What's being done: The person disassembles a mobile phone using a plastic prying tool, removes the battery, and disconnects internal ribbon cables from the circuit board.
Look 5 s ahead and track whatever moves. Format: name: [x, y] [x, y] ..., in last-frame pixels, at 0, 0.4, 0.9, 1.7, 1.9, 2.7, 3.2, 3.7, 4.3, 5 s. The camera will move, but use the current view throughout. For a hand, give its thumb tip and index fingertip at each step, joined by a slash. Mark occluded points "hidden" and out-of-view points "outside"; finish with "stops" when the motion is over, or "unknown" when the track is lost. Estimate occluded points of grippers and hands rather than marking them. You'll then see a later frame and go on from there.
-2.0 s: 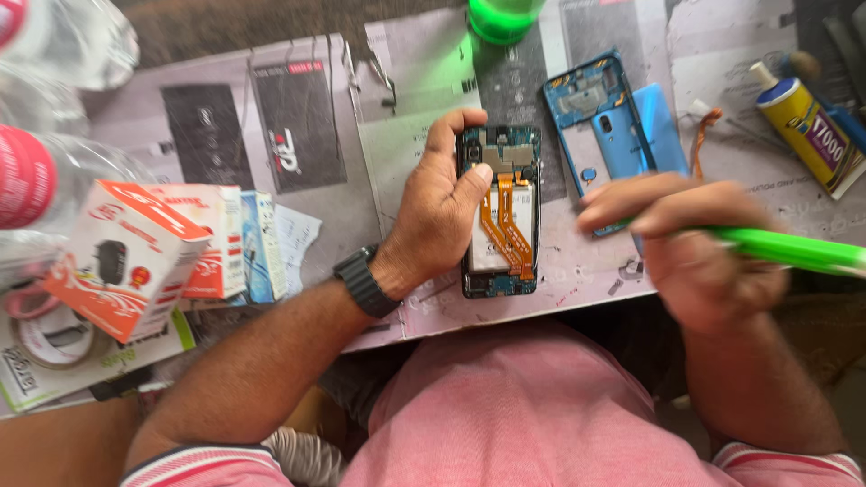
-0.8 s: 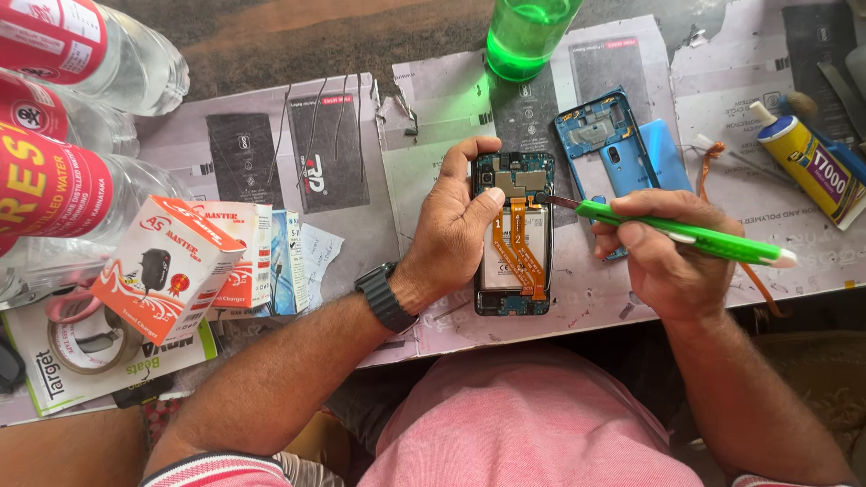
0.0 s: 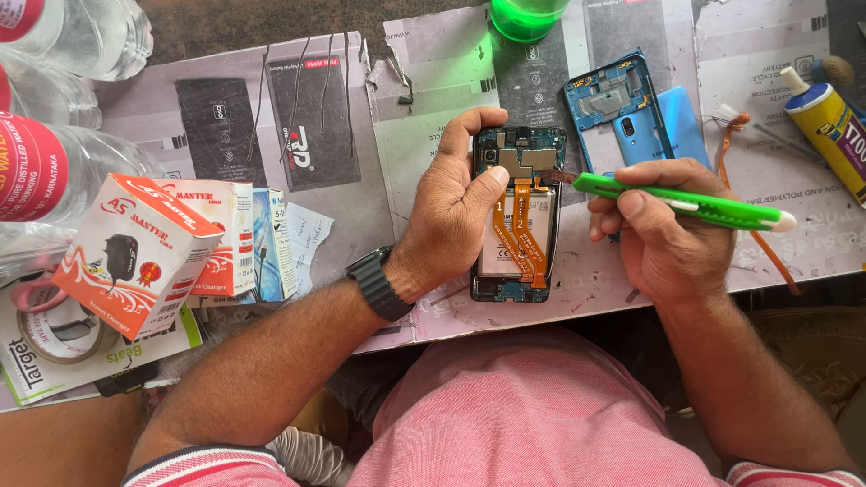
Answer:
green plastic prying knife: [679, 202] [675, 206] [656, 206] [679, 213] [674, 215] [679, 200] [680, 178] [669, 157] [682, 165] [667, 180]
left hand: [498, 176]/[502, 120] [496, 173]/[499, 116] [496, 171]/[497, 116] [503, 175]/[507, 121] [508, 178]/[512, 116] [510, 182]/[521, 122] [512, 185]/[525, 127] [512, 184]/[525, 126] [507, 174]/[521, 121] [495, 195]/[519, 120]
right hand: [632, 198]/[629, 185] [629, 199]/[626, 186] [631, 200]/[623, 181] [641, 206]/[638, 193] [630, 209]/[626, 196] [634, 204]/[625, 190] [642, 185]/[629, 178] [641, 163]/[625, 160] [648, 169]/[630, 166] [617, 188]/[605, 176]

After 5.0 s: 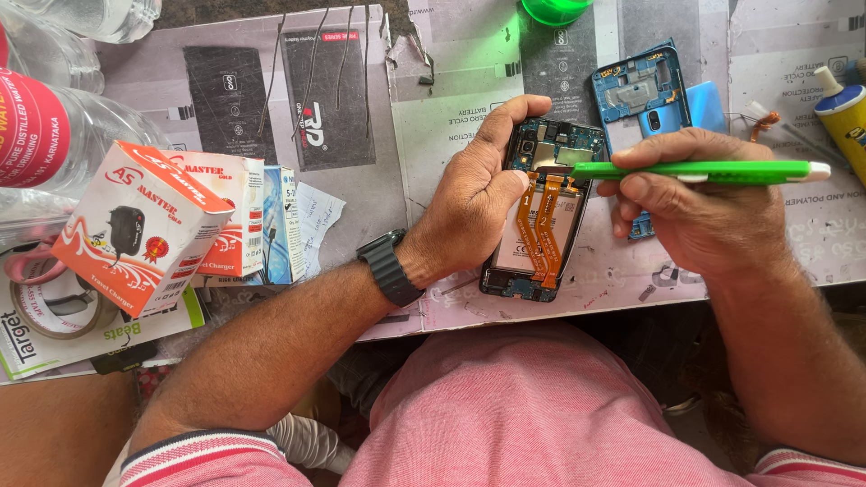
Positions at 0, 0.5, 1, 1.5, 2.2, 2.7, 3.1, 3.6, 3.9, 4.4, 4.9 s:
opened smartphone body: [543, 210] [541, 211] [536, 206] [539, 185] [534, 166] [515, 166] [510, 168] [533, 174] [531, 171] [543, 170] [574, 147]
green plastic prying knife: [693, 172] [673, 140] [825, 146] [768, 112] stops
silver phone battery: [537, 230] [536, 231] [532, 228] [538, 209] [535, 185] [517, 186] [514, 192] [538, 204] [538, 198] hidden hidden
orange ribbon cable with small circuit board: [547, 229] [545, 230] [541, 226] [546, 206] [547, 183] [528, 186] [525, 187] [544, 199] [546, 192] hidden hidden
left hand: [511, 180]/[541, 101] [511, 183]/[546, 105] [511, 191]/[542, 98] [516, 172]/[524, 83] [513, 146]/[527, 99] [449, 89]/[558, 102] [454, 107]/[542, 109] [494, 149]/[552, 117] [472, 115]/[549, 99] [507, 138]/[535, 77] [513, 138]/[529, 79]
right hand: [638, 178]/[627, 165] [644, 150]/[624, 139] [748, 145]/[747, 107] [739, 143]/[738, 131] [580, 245]/[586, 176] [545, 257]/[560, 189] [496, 284]/[557, 192] [502, 261]/[577, 181] [506, 254]/[577, 186] [546, 249]/[588, 164] [570, 242]/[593, 162]

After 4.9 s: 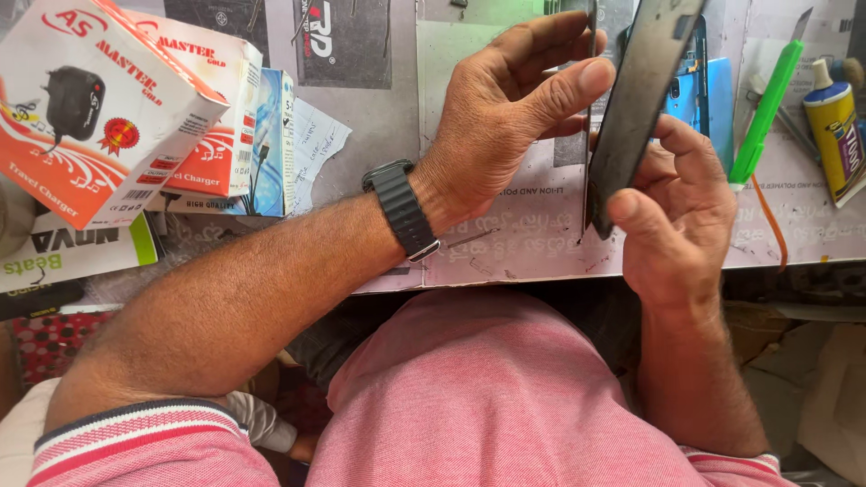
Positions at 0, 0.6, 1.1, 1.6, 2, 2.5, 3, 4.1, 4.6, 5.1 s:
opened smartphone body: [636, 101] [576, 99] [570, 120] [577, 132] [568, 118] [547, 121] [554, 109] [545, 92] [550, 103] [557, 96]
green plastic prying knife: [769, 103] [769, 103] [769, 103] [769, 103] [769, 103] [769, 103] [769, 103] [769, 103] [746, 123] [732, 280]
silver phone battery: hidden [578, 125] [563, 146] [562, 159] [561, 143] [534, 147] [551, 135] [541, 119] [546, 127] [554, 122]
orange ribbon cable with small circuit board: hidden [590, 116] [577, 143] [583, 155] [572, 139] [588, 112] [565, 134] [563, 118] [567, 126] [572, 117]
left hand: [585, 78]/[589, 24] [523, 15]/[601, 10] [529, 24]/[624, 65] [547, 51]/[606, 97] [532, 25]/[615, 74] [513, 47]/[557, 67] [512, 18]/[598, 52] [525, 13]/[592, 56] [531, 19]/[596, 44] [538, 19]/[595, 41]
right hand: [618, 201]/[641, 124] [541, 189]/[612, 113] [609, 155]/[656, 82] [596, 150]/[616, 126] [562, 179]/[607, 128] [570, 142]/[628, 52] [587, 181]/[602, 152] [563, 193]/[571, 183] [761, 114]/[782, 123] [663, 265]/[673, 220]

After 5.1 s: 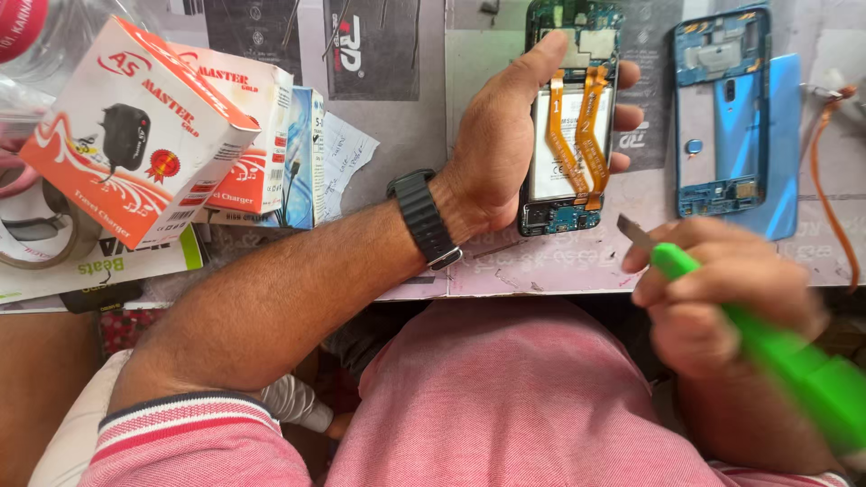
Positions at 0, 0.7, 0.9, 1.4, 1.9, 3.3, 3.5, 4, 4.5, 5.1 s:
green plastic prying knife: [751, 331] [652, 303] [656, 300] [613, 304] [634, 302] hidden [778, 205] stops
silver phone battery: [567, 143] [569, 149] [572, 148] [571, 148] [604, 139] [596, 136] [605, 134] [684, 94] [860, 113] [675, 261]
orange ribbon cable with small circuit board: [586, 138] [584, 147] [589, 145] [585, 146] [621, 141] [614, 134] [613, 81] [629, 187] [593, 188] [593, 185]
left hand: [546, 39]/[613, 56] [540, 48]/[612, 67] [545, 47]/[616, 64] [545, 45]/[614, 66] [551, 76]/[642, 76] [558, 125]/[622, 50] [574, 119]/[623, 64] [566, 105]/[596, 62] [553, 112]/[611, 53] [552, 109]/[617, 52]
right hand: [676, 307]/[687, 260] [588, 257]/[605, 242] [587, 250]/[599, 237] [579, 271]/[566, 248] [600, 261]/[603, 244] [648, 162]/[686, 166] [546, 182]/[627, 167] [727, 116]/[735, 153] outside/[847, 160] [663, 280]/[676, 281]

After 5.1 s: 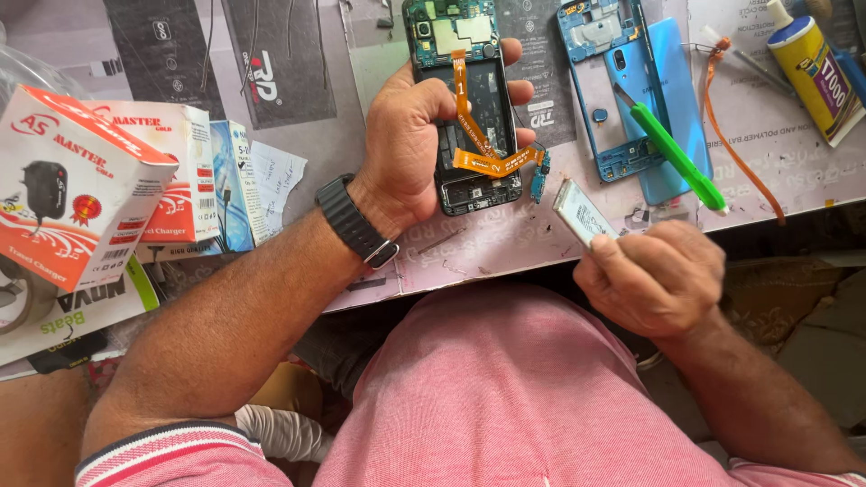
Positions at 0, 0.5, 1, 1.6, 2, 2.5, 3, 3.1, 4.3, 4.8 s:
silver phone battery: [586, 219] [588, 207] [564, 223] stops
orange ribbon cable with small circuit board: [505, 165] [505, 165] [500, 162] [506, 166] [511, 102] [491, 121] stops
left hand: [450, 103]/[495, 43] [452, 108]/[500, 47] [450, 105]/[511, 44] [449, 102]/[495, 34] [446, 97]/[499, 33] [444, 89]/[499, 37] [447, 87]/[494, 36] [448, 86]/[497, 36] [433, 65]/[509, 41] [427, 63]/[509, 41]
right hand: [591, 242]/[597, 238] [577, 237]/[580, 233] [528, 192]/[553, 103] [567, 174]/[550, 126] [558, 151]/[537, 104] [540, 175]/[534, 125] [519, 179]/[525, 124] [517, 181]/[524, 125] [506, 188]/[527, 120] [502, 186]/[531, 110]

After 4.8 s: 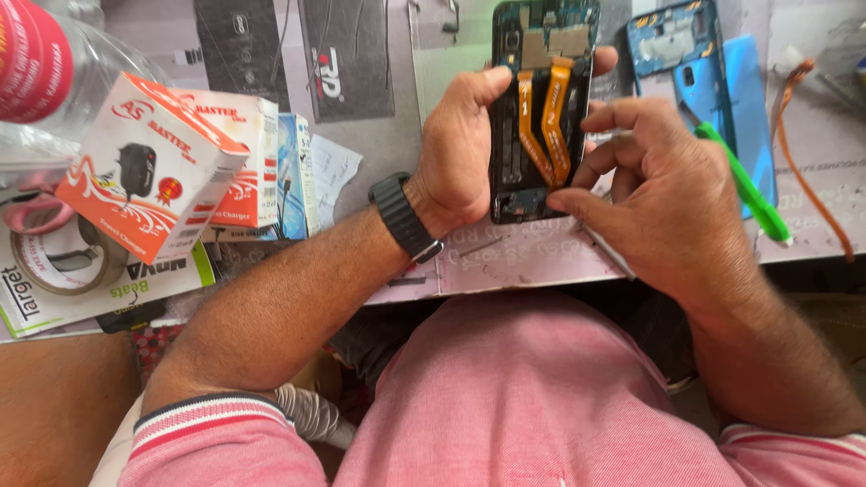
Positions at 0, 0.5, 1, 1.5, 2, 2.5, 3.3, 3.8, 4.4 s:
opened smartphone body: [541, 111] [540, 120] [544, 118] [546, 118] [549, 120] [547, 120] [534, 121] stops
orange ribbon cable with small circuit board: [553, 129] [552, 135] [551, 133] [576, 143] [610, 152] [613, 149] [605, 111] [629, 93] [681, 74]
left hand: [499, 72]/[582, 54] [498, 63]/[594, 58] [499, 73]/[557, 78] [500, 66]/[549, 69] [511, 70]/[592, 76] [505, 63]/[583, 69] [491, 51]/[567, 61] [491, 51]/[570, 55] [492, 51]/[570, 53]
right hand: [559, 197]/[599, 124] [564, 171]/[586, 116] [557, 159]/[573, 82] [596, 151]/[601, 103] [632, 151]/[629, 107] [629, 152]/[624, 124] [622, 113]/[630, 83] [623, 125]/[621, 89] [676, 87]/[659, 69]

